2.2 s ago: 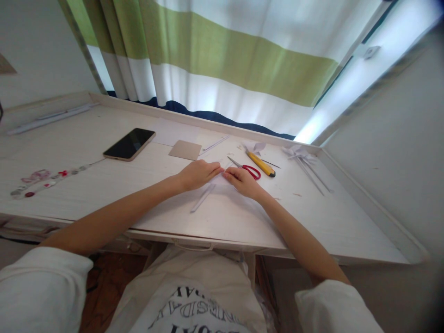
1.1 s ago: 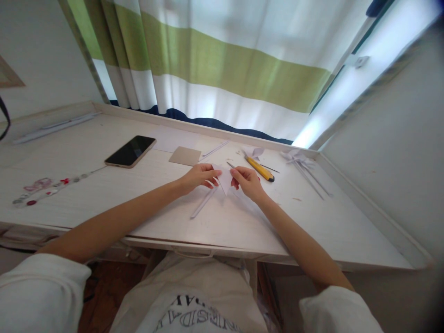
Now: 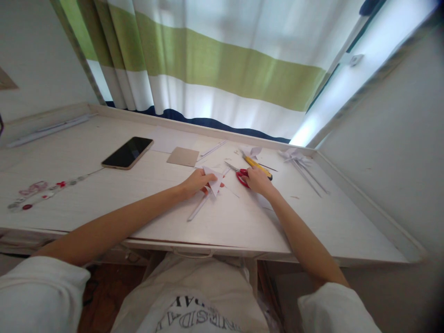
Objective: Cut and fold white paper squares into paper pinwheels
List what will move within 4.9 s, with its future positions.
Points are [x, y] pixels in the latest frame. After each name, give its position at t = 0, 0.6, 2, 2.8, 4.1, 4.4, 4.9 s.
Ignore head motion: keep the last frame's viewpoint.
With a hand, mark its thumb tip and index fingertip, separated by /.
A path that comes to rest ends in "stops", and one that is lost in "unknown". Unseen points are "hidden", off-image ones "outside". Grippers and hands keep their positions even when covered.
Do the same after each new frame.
white paper square: [214, 179] [208, 175] [199, 163] stops
red-handled scissors: [239, 174] [233, 165] [218, 176] stops
left hand: [219, 180]/[223, 179] [219, 171]/[219, 177] [210, 161]/[212, 168] stops
right hand: [242, 175]/[242, 172] [230, 170]/[229, 167] [221, 177]/[215, 184] stops

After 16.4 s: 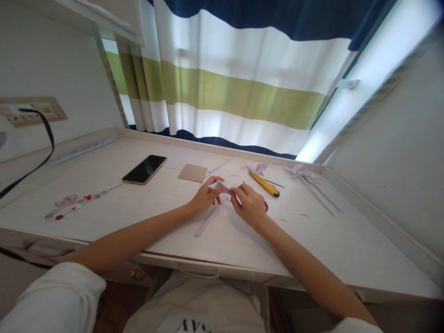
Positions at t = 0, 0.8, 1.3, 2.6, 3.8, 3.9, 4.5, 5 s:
white paper square: [223, 188] [231, 184] [231, 184] [229, 189] stops
right hand: [233, 194]/[230, 192] [238, 187]/[237, 187] [238, 186]/[237, 186] [237, 188]/[234, 189] [237, 187]/[235, 187] [238, 187]/[235, 187] [239, 185]/[236, 185] [240, 184]/[237, 184]

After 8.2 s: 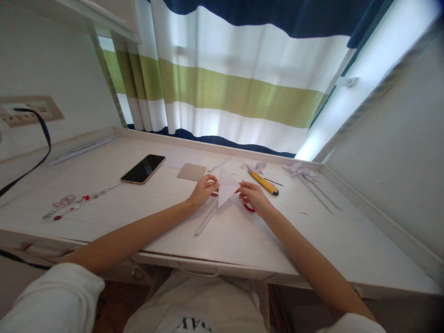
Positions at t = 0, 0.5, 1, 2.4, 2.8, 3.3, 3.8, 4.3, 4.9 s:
left hand: [222, 185]/[217, 184] [224, 185]/[217, 184] [224, 185]/[218, 184] [225, 184]/[222, 182] [221, 186]/[222, 181] [218, 191]/[222, 181] [218, 193]/[224, 181] [222, 193]/[227, 188] [228, 193]/[228, 184]

